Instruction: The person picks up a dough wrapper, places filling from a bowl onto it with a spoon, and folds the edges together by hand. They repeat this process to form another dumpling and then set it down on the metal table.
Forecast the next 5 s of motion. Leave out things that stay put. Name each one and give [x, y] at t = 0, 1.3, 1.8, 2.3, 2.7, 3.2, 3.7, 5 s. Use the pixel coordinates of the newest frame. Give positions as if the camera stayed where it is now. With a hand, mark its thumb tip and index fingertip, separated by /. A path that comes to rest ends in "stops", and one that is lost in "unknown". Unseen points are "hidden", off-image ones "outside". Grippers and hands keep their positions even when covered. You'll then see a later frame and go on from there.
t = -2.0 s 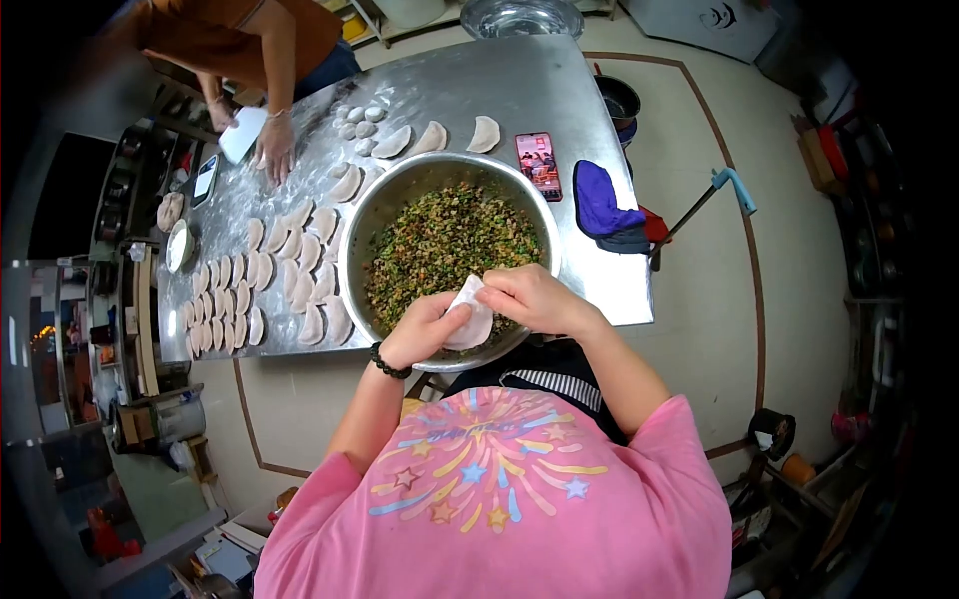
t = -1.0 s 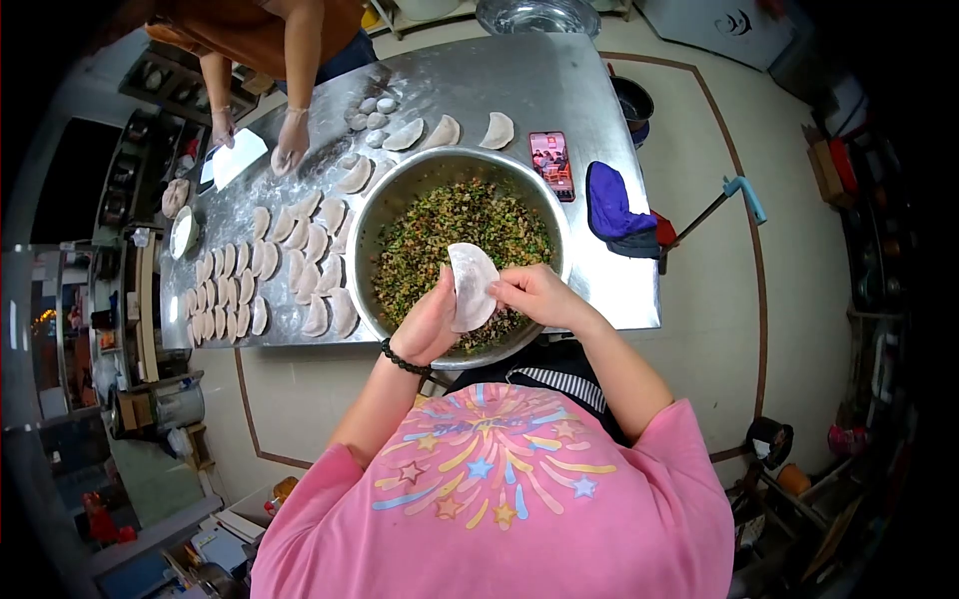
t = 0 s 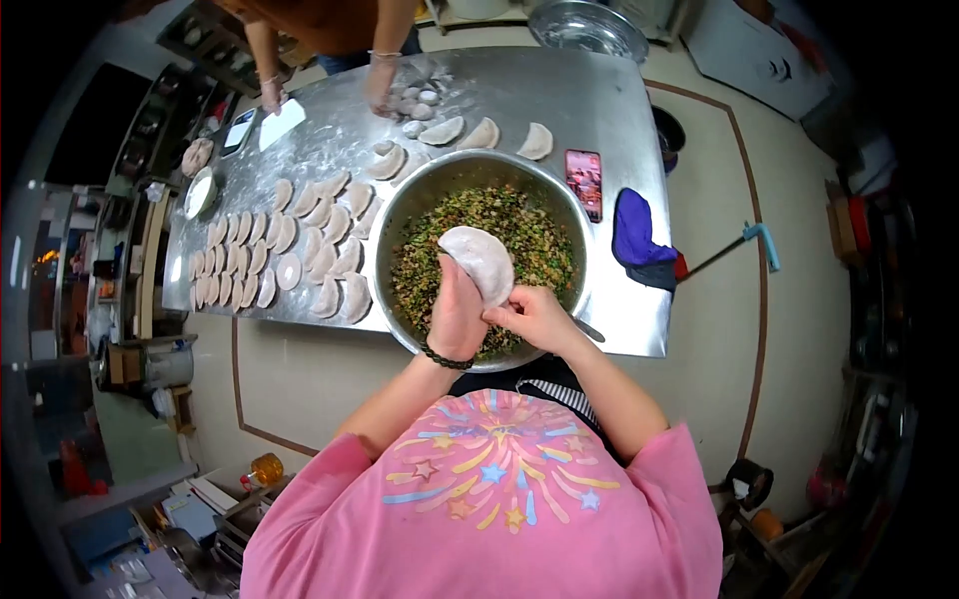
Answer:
round dough wrapper: [288, 271] [278, 272] [283, 275] [466, 292] [530, 285] [535, 281] [524, 281] [530, 288]
metal spoon: [584, 326] [544, 317] [545, 310] hidden hidden hidden hidden hidden
left hand: [436, 253]/[486, 242] [293, 268]/[281, 262] [292, 268]/[283, 265] [433, 262]/[452, 264] [469, 274]/[477, 279] [467, 267]/[484, 272] [478, 271]/[492, 278] [477, 263]/[487, 269]
right hand: [487, 313]/[495, 315] [490, 313]/[490, 303] [502, 332]/[505, 323] [461, 265]/[463, 274] [499, 271]/[503, 265] [501, 263]/[507, 259] [502, 260]/[504, 255] [497, 269]/[501, 262]

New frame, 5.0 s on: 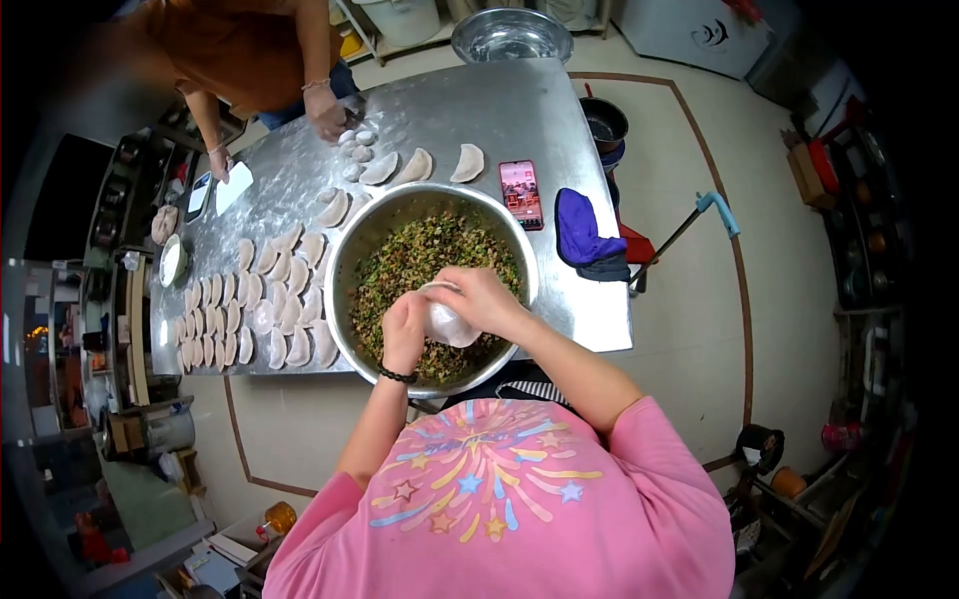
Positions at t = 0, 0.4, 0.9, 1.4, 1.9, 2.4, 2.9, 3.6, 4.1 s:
round dough wrapper: [450, 316] [447, 310] [442, 305] [446, 319] [420, 324] [352, 349] [366, 374] [404, 327] [378, 350]
metal spoon: hidden hidden hidden hidden hidden [500, 307] [450, 321] [411, 317] [456, 309]
left hand: [417, 296]/[430, 299] [420, 298]/[437, 305] [431, 297]/[442, 290] [431, 307]/[439, 299] [373, 298]/[426, 286] [323, 333]/[338, 302] [344, 364]/[359, 342] [383, 315]/[396, 300] [355, 338]/[370, 322]
right hand: [430, 299]/[436, 292] [436, 291]/[446, 287] [436, 293]/[446, 287] [438, 304]/[448, 296] [425, 300]/[430, 290] [515, 318]/[518, 307] [457, 317]/[453, 317] [452, 321]/[422, 312] [484, 309]/[474, 306]

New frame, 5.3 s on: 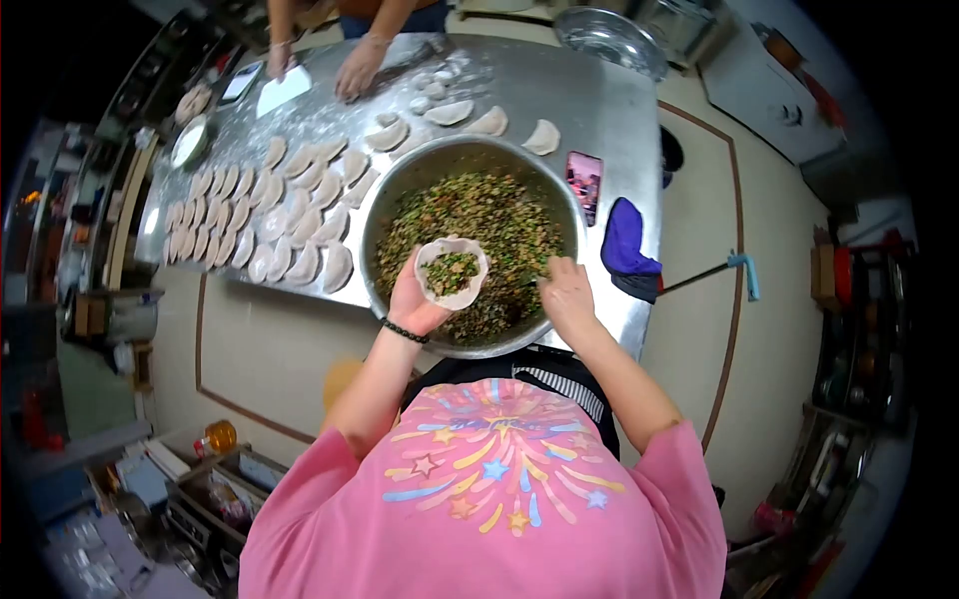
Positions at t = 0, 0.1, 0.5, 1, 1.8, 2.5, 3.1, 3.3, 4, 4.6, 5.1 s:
round dough wrapper: [451, 273] [462, 273] [511, 300] [530, 294] [518, 288] [517, 295] [517, 307] [520, 310] [521, 316] [518, 313] [521, 301]
metal spoon: [539, 279] [548, 283] [597, 312] [597, 312] hidden hidden hidden hidden hidden hidden hidden
left hand: [420, 243]/[458, 237] [420, 237]/[475, 235] [487, 254]/[524, 271] [526, 321]/[530, 273] [517, 315]/[523, 265] [521, 324]/[532, 280] [528, 328]/[539, 294] [526, 330]/[538, 296] [533, 330]/[546, 303] [535, 359]/[549, 266] [524, 335]/[544, 282]
right hand: [544, 292]/[538, 274] [524, 295]/[520, 258] [512, 330]/[516, 314] [553, 325]/[567, 268] [562, 305]/[575, 293] [554, 310]/[565, 296] [552, 318]/[562, 305] [552, 321]/[563, 306] [548, 324]/[558, 310] [543, 327]/[553, 319] [563, 308]/[568, 287]

